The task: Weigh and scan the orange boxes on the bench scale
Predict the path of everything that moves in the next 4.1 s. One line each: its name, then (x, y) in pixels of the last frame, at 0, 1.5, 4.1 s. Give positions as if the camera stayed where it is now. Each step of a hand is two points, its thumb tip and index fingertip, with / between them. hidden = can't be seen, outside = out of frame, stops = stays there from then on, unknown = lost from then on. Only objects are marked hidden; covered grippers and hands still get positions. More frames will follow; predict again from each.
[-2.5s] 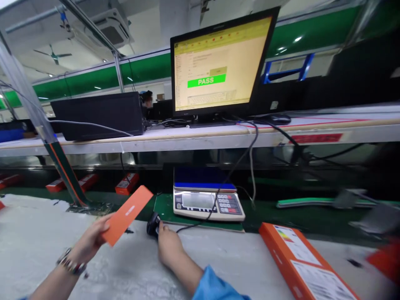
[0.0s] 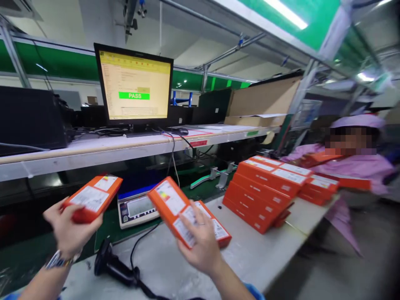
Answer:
black handheld barcode scanner: (112, 264) (108, 265) (122, 275)
orange box with white labels: (175, 212) (238, 216) (238, 216)
orange box with white labels: hidden (137, 182) (235, 199)
right hand: (180, 235)/(177, 213) (129, 287)/(130, 251) (248, 210)/(240, 196)

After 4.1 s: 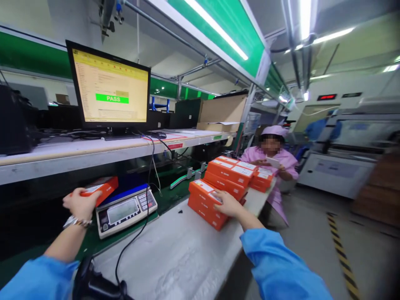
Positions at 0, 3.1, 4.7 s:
black handheld barcode scanner: (97, 285) (97, 285) (121, 195)
orange box with white labels: (207, 196) (219, 199) hidden
orange box with white labels: hidden (117, 190) (221, 188)
orange box with white labels: hidden outside (118, 187)
right hand: (217, 204)/(211, 193) (122, 210)/(120, 195) (131, 191)/(131, 198)

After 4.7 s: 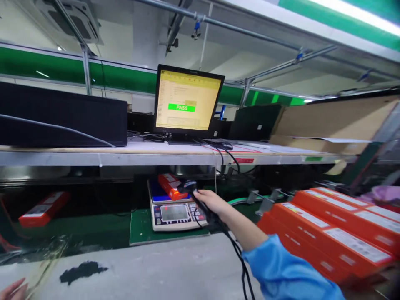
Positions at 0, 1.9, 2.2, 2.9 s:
black handheld barcode scanner: (195, 195) (175, 194) (175, 210) (174, 260)
orange box with white labels: (172, 186) (172, 186) (172, 186) (249, 204)
right hand: (192, 194)/(190, 200) (175, 204)/(171, 201) unknown

